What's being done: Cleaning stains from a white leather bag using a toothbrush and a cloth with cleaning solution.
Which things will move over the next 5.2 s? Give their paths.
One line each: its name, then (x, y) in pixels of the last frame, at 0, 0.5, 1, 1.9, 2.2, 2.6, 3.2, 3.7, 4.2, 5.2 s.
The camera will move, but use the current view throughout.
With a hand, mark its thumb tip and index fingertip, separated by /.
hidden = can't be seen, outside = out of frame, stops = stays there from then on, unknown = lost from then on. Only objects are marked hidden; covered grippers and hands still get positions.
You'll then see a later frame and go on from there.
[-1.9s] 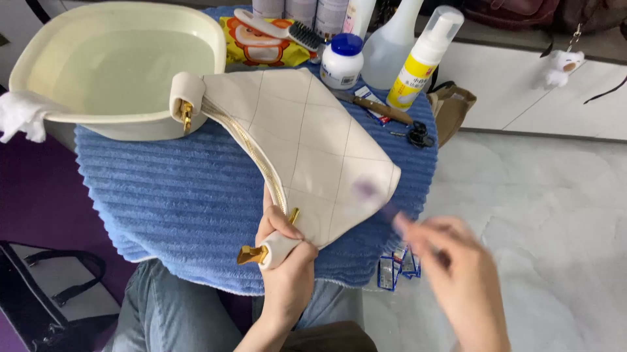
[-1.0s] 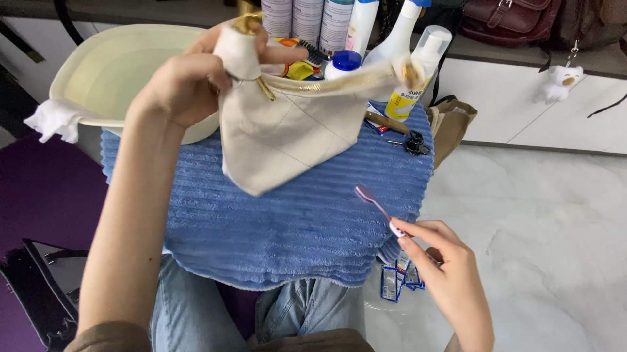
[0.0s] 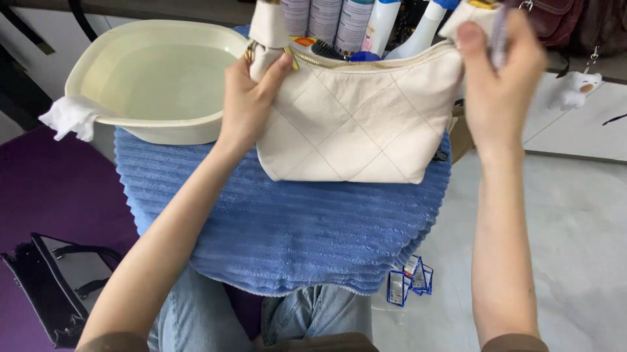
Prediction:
white quilted leather bag: (358, 117) (346, 135) (346, 132) (341, 133) stops
purple and white toothbrush: (500, 44) (453, 61) (353, 150) (356, 153) (354, 155) (343, 165) (355, 157) (358, 154) (351, 156) (342, 156)
left hand: (288, 56)/(284, 64) (274, 72)/(281, 88) (268, 65)/(276, 97) (276, 68)/(269, 101) (275, 72)/(278, 101) (308, 75)/(282, 83) (293, 75)/(287, 85) (292, 76)/(285, 90) (287, 75)/(279, 95) (286, 72)/(283, 91)
right hand: (467, 23)/(478, 44) (435, 61)/(459, 48) (365, 169)/(352, 147) (364, 170)/(357, 148) (362, 173)/(354, 150) (352, 180)/(343, 156) (358, 176)/(356, 150) (364, 174)/(361, 149) (357, 177)/(353, 153) (351, 162)/(344, 150)

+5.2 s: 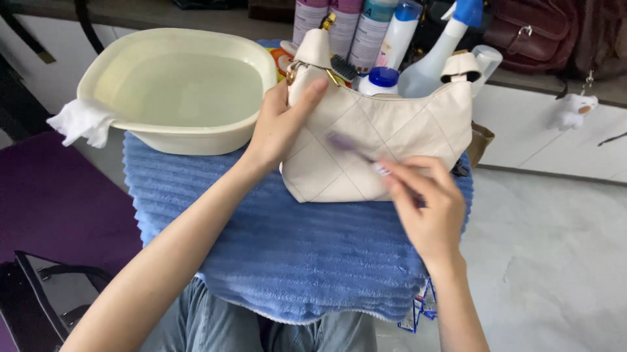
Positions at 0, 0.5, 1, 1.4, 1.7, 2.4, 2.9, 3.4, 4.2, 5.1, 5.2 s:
purple and white toothbrush: (380, 167) (379, 159) (387, 154) (388, 155) (383, 158) (390, 155) (374, 174) (386, 158) (384, 162) stops
right hand: (389, 174)/(383, 161) (388, 163)/(382, 153) (398, 161)/(392, 152) (397, 161)/(394, 152) (392, 164)/(389, 155) (400, 161)/(396, 152) (383, 177)/(379, 168) (398, 163)/(394, 155) (391, 164)/(396, 163) stops

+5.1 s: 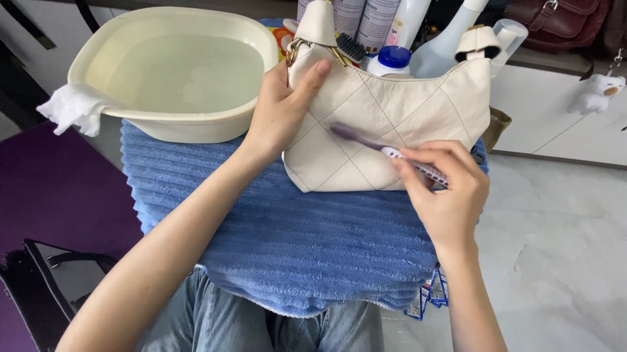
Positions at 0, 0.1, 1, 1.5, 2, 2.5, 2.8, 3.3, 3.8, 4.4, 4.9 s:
purple and white toothbrush: (391, 152) (392, 150) (384, 150) (388, 154) (412, 140) (392, 148) (393, 142) (396, 141) (392, 147) (391, 153) (451, 154)
left hand: (325, 62)/(317, 80) (326, 61)/(315, 82) (322, 56)/(295, 88) (319, 55)/(299, 86) (343, 81)/(326, 68) (336, 79)/(328, 64) (335, 74)/(328, 63) (331, 71)/(328, 67) (330, 68)/(325, 72) (327, 65)/(326, 72) (325, 63)/(324, 65)
right hand: (397, 155)/(404, 152) (397, 155)/(405, 151) (394, 155)/(398, 152) (396, 159)/(399, 157) (418, 147)/(425, 143) (399, 154)/(406, 148) (407, 152)/(405, 143) (408, 155)/(411, 143) (407, 157)/(406, 147) (404, 161)/(403, 154) (458, 164)/(461, 158)

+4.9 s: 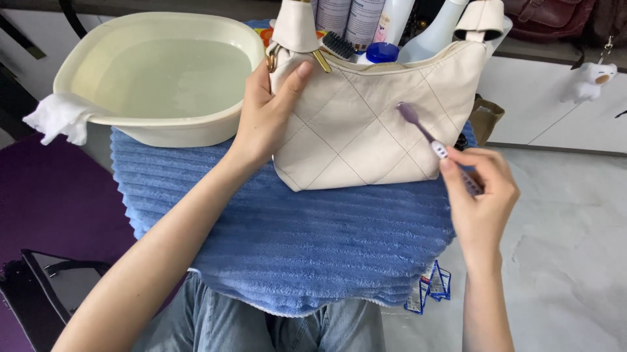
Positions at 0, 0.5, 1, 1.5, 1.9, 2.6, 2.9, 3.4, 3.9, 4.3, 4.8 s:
white quilted leather bag: (370, 119) (375, 126) (373, 127) (295, 197) (331, 194) (391, 174) (371, 121) (306, 165) (281, 180) (333, 168) (348, 157)
purple and white toothbrush: (439, 150) (431, 184) (538, 164) (460, 156) (438, 138) (443, 144) (445, 146) (449, 151) stops
small gray-green cloth: hidden hidden hidden (287, 91) (287, 91) (287, 91) (287, 91) (343, 85) (417, 77) (496, 69) (386, 176)
left hand: (306, 64)/(307, 65) (311, 60)/(311, 68) (300, 81)/(293, 85) (170, 212)/(131, 182) (215, 201)/(154, 144) (333, 175)/(283, 102) (514, 315)/(458, 161) (334, 240)/(236, 202) (256, 269)/(206, 203) (226, 201)/(232, 131) (296, 139)/(290, 105)
right hand: (446, 159)/(448, 153) (440, 191)/(444, 187) (550, 180)/(552, 167) (488, 170)/(479, 164) (472, 153)/(448, 130) (477, 192)/(572, 211) (425, 195)/(461, 172) (322, 77)/(311, 73) (305, 89)/(296, 95) (513, 29)/(524, 21) (379, 210)/(389, 178)

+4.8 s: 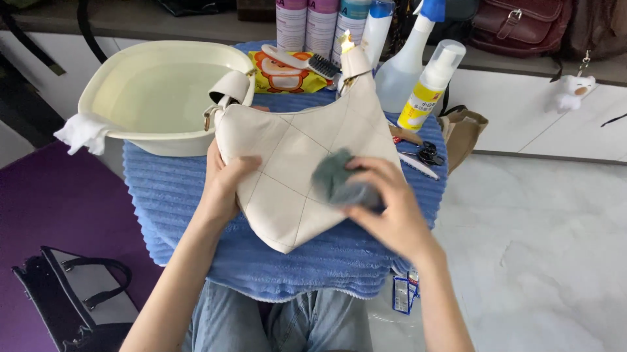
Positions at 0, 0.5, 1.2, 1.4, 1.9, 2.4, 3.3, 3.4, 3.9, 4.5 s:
white quilted leather bag: (309, 166) (307, 162) (309, 163) (304, 164) (309, 162) (331, 163) (309, 175) (312, 174) (301, 182) (346, 175)
small gray-green cloth: (343, 182) (335, 195) (283, 221) (320, 196) (280, 215) (251, 137) (341, 205) (309, 222) (363, 166) (340, 184)
left hand: (264, 153)/(263, 125) (262, 145)/(266, 117) (254, 140)/(260, 117) (247, 135)/(261, 117) (213, 129)/(262, 121) (213, 143)/(246, 114) (224, 140)/(294, 145) (223, 143)/(292, 146) (226, 153)/(287, 147) (301, 200)/(290, 184)
right hand: (338, 209)/(347, 183) (353, 224)/(339, 193) (280, 260)/(265, 212) (320, 225)/(313, 185) (262, 268)/(258, 213) (221, 183)/(227, 122) (308, 226)/(340, 187) (268, 263)/(303, 204) (330, 167)/(373, 142) (304, 221)/(313, 153)

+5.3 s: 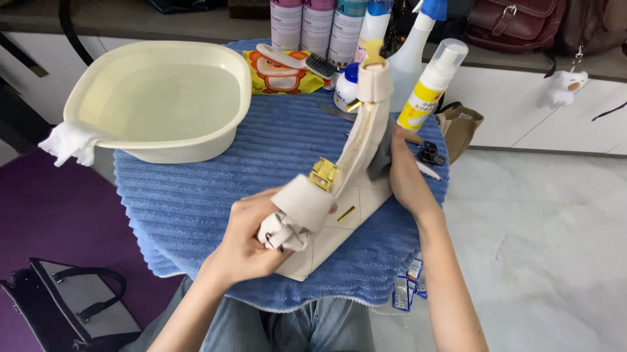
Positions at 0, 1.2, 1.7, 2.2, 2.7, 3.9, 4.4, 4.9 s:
white quilted leather bag: (341, 191) (379, 155) (351, 170) (317, 150) (294, 176) (279, 204) (280, 206) (293, 219)
small gray-green cloth: (382, 156) (433, 212) (369, 257) (362, 182) (340, 268) (273, 243) (297, 229) (374, 190)
left hand: (309, 238)/(306, 224) (328, 75)/(298, 70) (420, 171)/(382, 155) (350, 167)/(352, 125) (283, 142)/(285, 111) (203, 192)/(218, 161) (209, 191)/(212, 165) (230, 206)/(219, 191)
right hand: (400, 127)/(380, 123) (433, 185)/(455, 162) (385, 240)/(381, 210) (379, 175)/(404, 105) (352, 248)/(348, 220) (291, 271)/(263, 253) (315, 276)/(287, 251) (396, 196)/(374, 194)

